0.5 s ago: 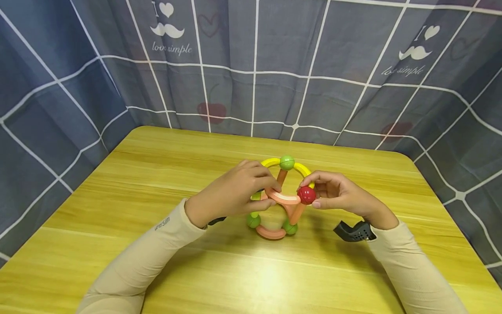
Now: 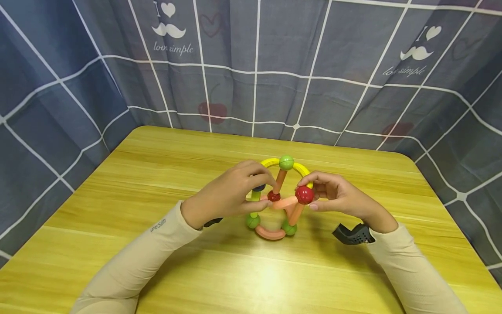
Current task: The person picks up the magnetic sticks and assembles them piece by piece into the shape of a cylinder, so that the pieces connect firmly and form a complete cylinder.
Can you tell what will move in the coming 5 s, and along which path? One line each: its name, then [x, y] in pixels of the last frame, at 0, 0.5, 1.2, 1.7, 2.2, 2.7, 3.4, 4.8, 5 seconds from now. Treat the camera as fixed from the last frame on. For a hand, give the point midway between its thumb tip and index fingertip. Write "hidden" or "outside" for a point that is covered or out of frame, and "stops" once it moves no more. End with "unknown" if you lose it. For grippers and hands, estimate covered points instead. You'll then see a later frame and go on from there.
left hand: [271, 197] [261, 182] [261, 186] [261, 184] [261, 184] [256, 208] [257, 221] stops
right hand: [302, 199] [308, 191] [289, 206] [276, 203] [283, 192] [303, 183] [287, 219] [293, 198] unknown

